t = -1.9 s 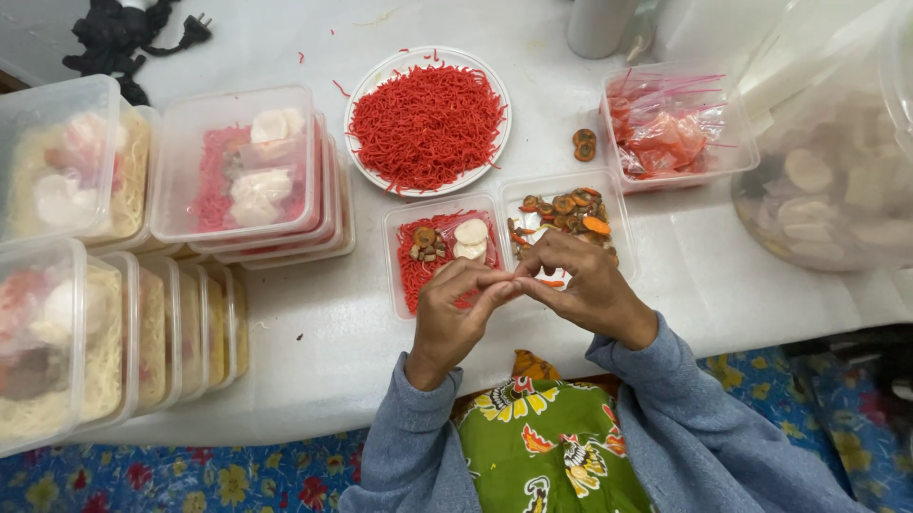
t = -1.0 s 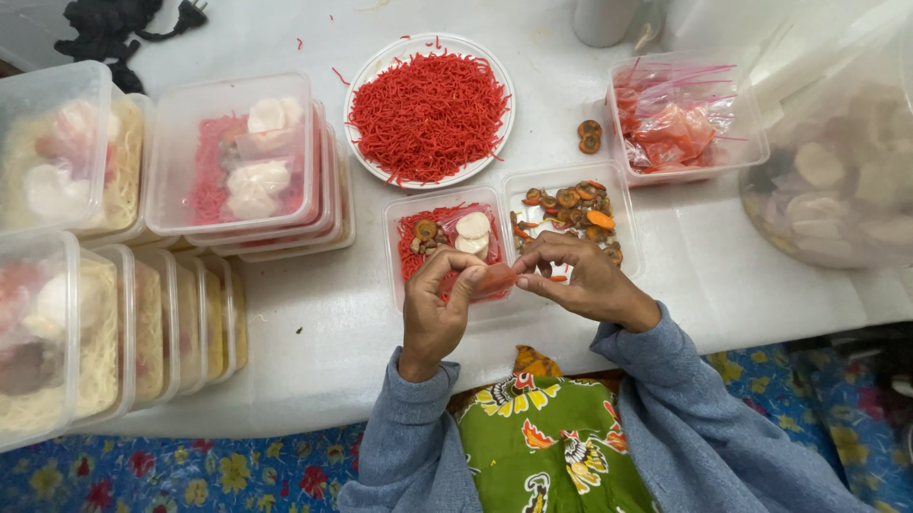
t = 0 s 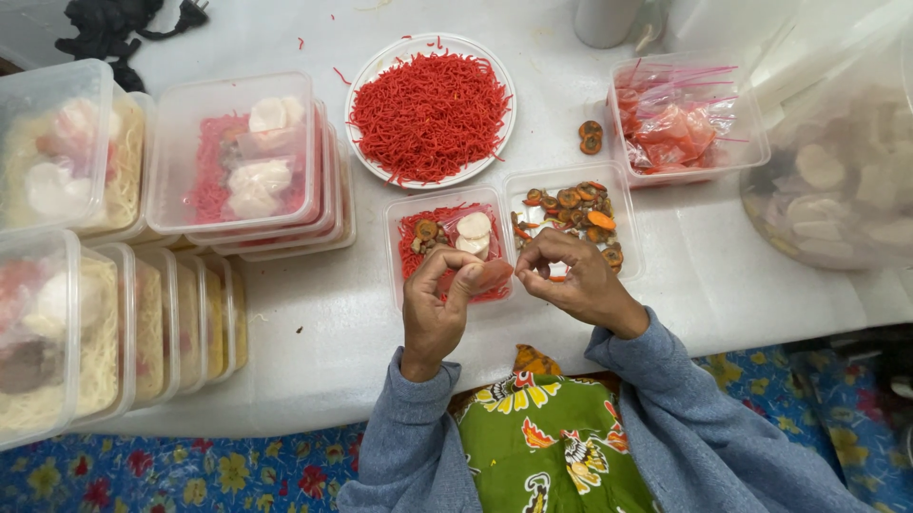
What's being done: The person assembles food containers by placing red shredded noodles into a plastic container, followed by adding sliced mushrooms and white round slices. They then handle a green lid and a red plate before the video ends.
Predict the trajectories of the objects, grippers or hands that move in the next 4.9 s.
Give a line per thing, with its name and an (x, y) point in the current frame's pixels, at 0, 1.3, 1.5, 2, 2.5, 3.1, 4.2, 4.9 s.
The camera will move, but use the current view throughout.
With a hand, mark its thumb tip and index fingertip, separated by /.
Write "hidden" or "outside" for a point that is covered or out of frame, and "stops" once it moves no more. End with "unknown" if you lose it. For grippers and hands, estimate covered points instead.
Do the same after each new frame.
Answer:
small red sauce packet: (492, 274) (494, 281) (495, 284) (475, 273) (469, 261) stops
left hand: (477, 264)/(481, 266) (486, 267)/(488, 270) (504, 278)/(502, 278) (458, 271)/(463, 263) (447, 245)/(452, 238) (457, 234)/(453, 222) (477, 278)/(468, 252) (482, 283)/(480, 261)
right hand: (514, 276)/(515, 272) (511, 283)/(509, 263) (499, 290)/(502, 277) (487, 265)/(487, 260) (488, 253)/(492, 253) (497, 255)/(504, 255) outside outside

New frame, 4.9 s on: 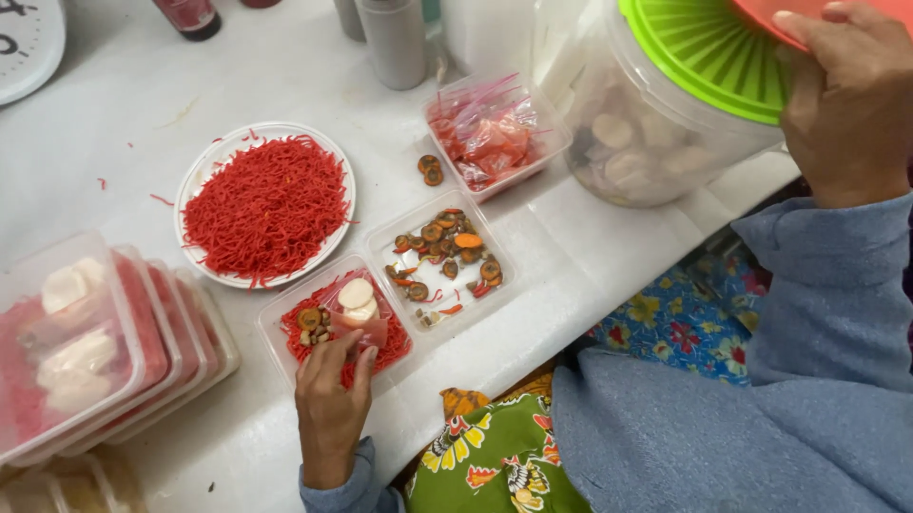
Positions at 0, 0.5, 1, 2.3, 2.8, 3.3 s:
small red sauce packet: (362, 332) (358, 327) (359, 313) stops
red plastic plate: (827, 11) (699, 75) (586, 132) (277, 45) (284, 46) (295, 44)
green ribbed lid stacked on blue lid: (720, 43) (720, 43) (720, 43) outside (736, 6) (754, 18)
left hand: (372, 352)/(361, 333) (382, 347)/(372, 330) (364, 379)/(366, 276) (278, 80)/(256, 78) (300, 89)/(303, 95) (373, 88)/(362, 70)

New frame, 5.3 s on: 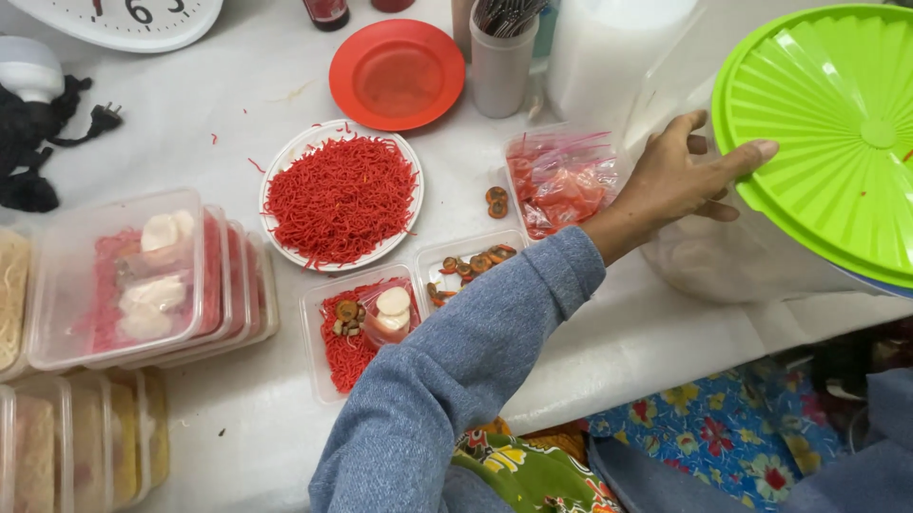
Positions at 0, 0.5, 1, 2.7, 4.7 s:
green ribbed lid stacked on blue lid: (863, 135) outside (880, 95) (330, 228) (253, 184)
left hand: (773, 144)/(698, 121) (766, 159)/(719, 101) (732, 167)/(729, 120) (304, 314)/(311, 296) (241, 316)/(240, 281)

